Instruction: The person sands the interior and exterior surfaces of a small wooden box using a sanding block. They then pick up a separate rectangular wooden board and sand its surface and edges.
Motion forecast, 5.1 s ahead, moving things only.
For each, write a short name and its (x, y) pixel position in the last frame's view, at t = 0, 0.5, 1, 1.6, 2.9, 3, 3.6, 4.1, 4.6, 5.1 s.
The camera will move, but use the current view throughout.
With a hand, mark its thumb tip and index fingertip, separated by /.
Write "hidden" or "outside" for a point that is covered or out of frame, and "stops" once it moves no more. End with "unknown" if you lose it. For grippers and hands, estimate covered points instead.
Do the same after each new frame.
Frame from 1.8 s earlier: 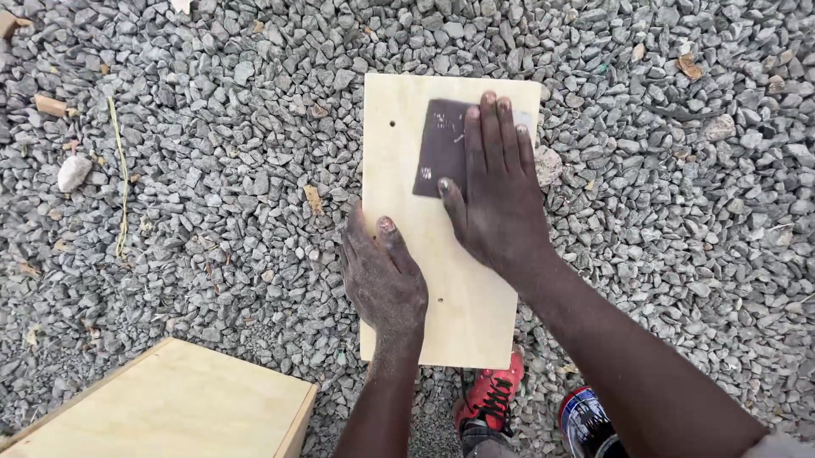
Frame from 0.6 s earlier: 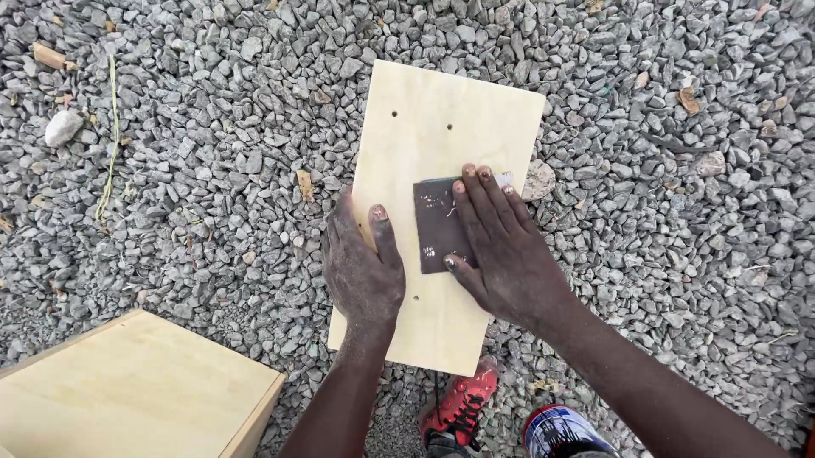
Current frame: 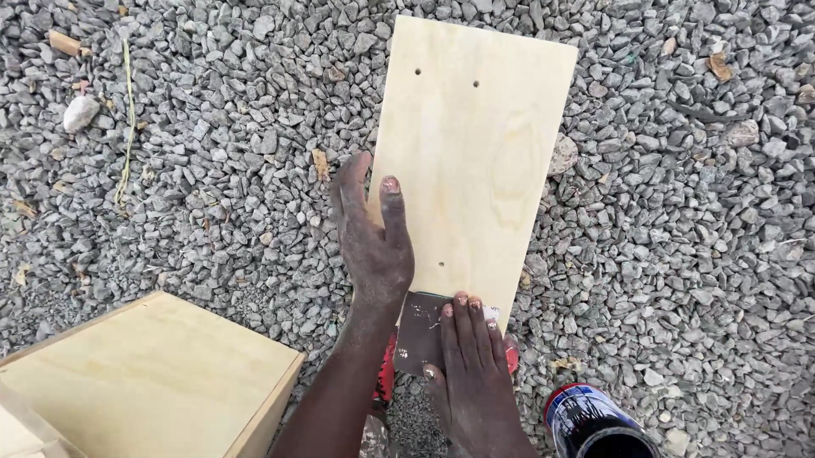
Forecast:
plywood box with a rectangular drilled panel: (461, 181) (451, 178) (468, 182) (463, 178) (449, 183) (454, 191) (451, 188) (453, 189) (449, 192) (454, 184)
dark folded sandpaper: (439, 337) (452, 325) (397, 301) (430, 251) (500, 78) (491, 146) (498, 105) (498, 94) (495, 73) (497, 111)
left hand: (388, 186)/(363, 155) (498, 341)/(454, 283) (435, 293)/(428, 264) (487, 274)/(484, 216) (536, 110)/(554, 50) (512, 193)/(546, 123) (543, 138)/(553, 74) (554, 131)/(553, 62) (569, 116)/(556, 43) (552, 180)/(554, 100)
right hand: (429, 363)/(447, 309) (498, 231)/(521, 186) (513, 219)/(504, 264) (512, 233)/(481, 235) (519, 238)/(505, 272) (527, 238)/(489, 242) (519, 237)/(491, 263) (519, 237)/(496, 268) (515, 243)/(493, 273) (521, 242)/(505, 275)

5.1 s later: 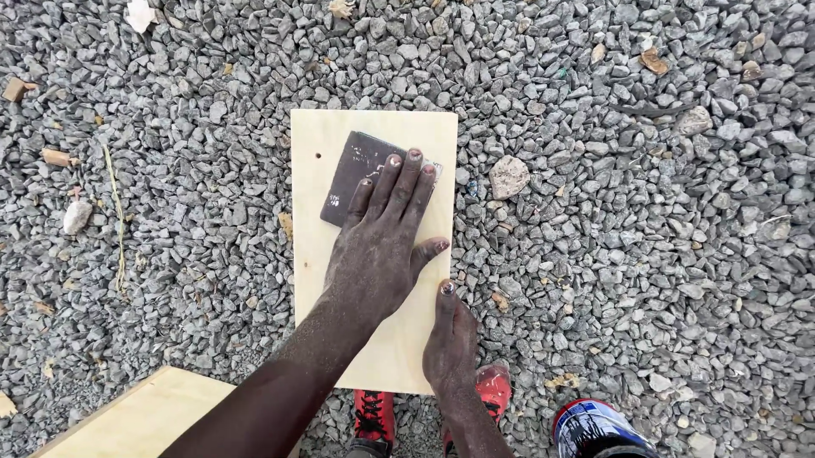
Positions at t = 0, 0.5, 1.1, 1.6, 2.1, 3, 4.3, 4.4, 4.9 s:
plywood box with a rectangular drilled panel: (372, 249) (372, 253) (380, 249) (375, 244) (369, 241) (378, 237) (386, 232) stops
dark folded sandpaper: (379, 188) (401, 127) (336, 171) (326, 154) (349, 363) (517, 393) (466, 145) (464, 222) (442, 133)
left hand: (447, 239)/(429, 169) (463, 165)/(453, 106) (405, 208)/(369, 148) (397, 185)/(356, 128) (419, 399)/(382, 341) (483, 387)/(466, 405) (413, 220)/(372, 173) stops
right hand: (449, 291)/(439, 325) (458, 303)/(445, 297) (456, 292)/(451, 307) (449, 295)/(453, 276) (432, 388)/(451, 356) outside/(504, 441) (461, 167)/(469, 126) (460, 238)/(469, 194) (443, 172)/(466, 112)

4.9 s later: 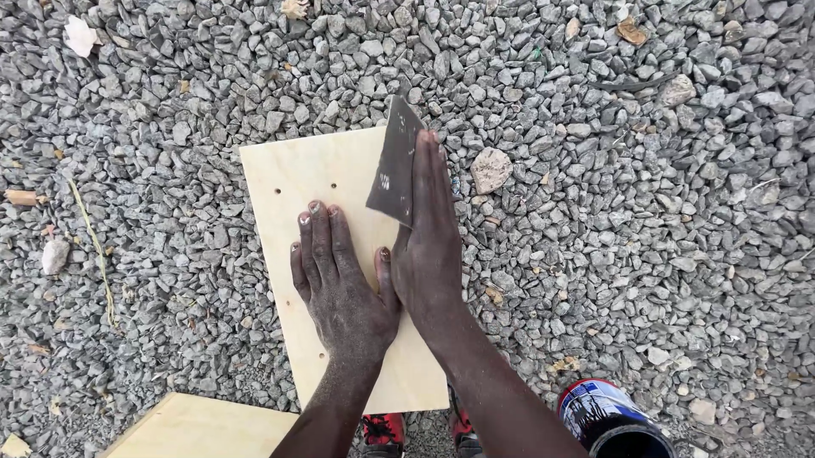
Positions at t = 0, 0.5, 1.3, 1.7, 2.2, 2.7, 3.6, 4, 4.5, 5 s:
plywood box with a rectangular drilled panel: (357, 267) (358, 268) (352, 261) (358, 264) (348, 262) (358, 268) (356, 272) (312, 289) (333, 288) (350, 279)
dark folded sandpaper: (400, 163) (400, 145) (434, 284) (459, 266) (428, 271) (411, 216) (413, 93) (376, 368) (264, 406) (237, 402)
left hand: (382, 248)/(336, 209) (368, 254)/(339, 214) (356, 257)/(339, 215) (359, 260)/(343, 219) (356, 261)/(338, 219) (367, 261)/(346, 221) (362, 257)/(342, 217) (318, 393)/(363, 304) (269, 424)/(283, 407) (249, 396)/(280, 404)
right hand: (408, 202)/(422, 139) (420, 181)/(420, 119) (436, 317)/(445, 267) (449, 284)/(457, 308) (427, 283)/(436, 246) (392, 261)/(438, 196) (416, 134)/(427, 79) (416, 371)/(424, 342) (394, 251)/(424, 198) (450, 247)/(454, 242)

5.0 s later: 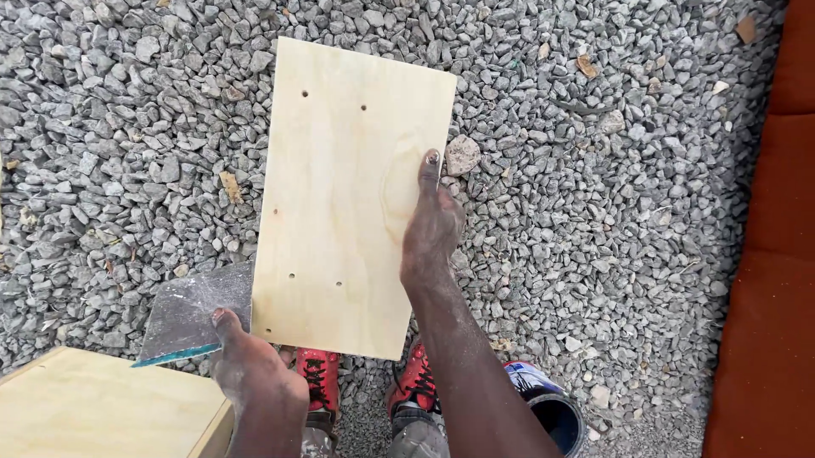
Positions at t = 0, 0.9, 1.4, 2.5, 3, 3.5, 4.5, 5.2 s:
plywood box with a rectangular drilled panel: (350, 197) (375, 264) (378, 246) (383, 243) (371, 241) (367, 255) (419, 267) (437, 271)
dark folded sandpaper: (197, 316) (247, 313) (292, 169) (302, 248) (294, 317) (286, 138) (329, 184) (271, 127)
left hand: (218, 306)/(240, 330) (252, 341)/(249, 287) (302, 196)/(277, 142) (325, 287)/(270, 224) (305, 356)/(271, 291) (287, 167)/(282, 130) (313, 212)/(348, 163) (268, 170)/(273, 111)
right hand: (458, 172)/(447, 186) (343, 190)/(363, 161) (336, 179)/(338, 167) (345, 169)/(355, 164) (346, 164)/(344, 160) (327, 170)/(338, 163) (520, 263)/(547, 265) (547, 280)/(533, 271)

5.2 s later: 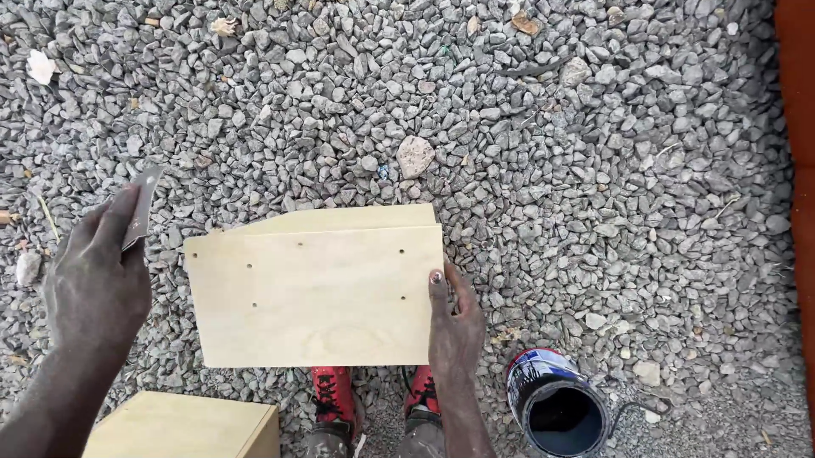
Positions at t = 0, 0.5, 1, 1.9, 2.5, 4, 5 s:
plywood box with a rectangular drilled panel: (318, 293) (338, 302) (345, 282) (287, 251) (278, 263) (274, 261) (309, 248)
dark folded sandpaper: (140, 207) (283, 256) (281, 389) (312, 300) (285, 231) (253, 214) (253, 214)
left hand: (148, 242)/(140, 193) (262, 270)/(258, 279) (249, 445)/(275, 403) (231, 332)/(201, 307) (172, 264)/(176, 247) (245, 316)/(200, 305) (269, 283)/(221, 261)
right hand: (432, 278)/(449, 265) (399, 272)/(420, 282) (227, 283)/(279, 257) (219, 243)/(233, 210) (220, 244)/(228, 215) (214, 238)/(210, 213) (401, 223)/(472, 167)

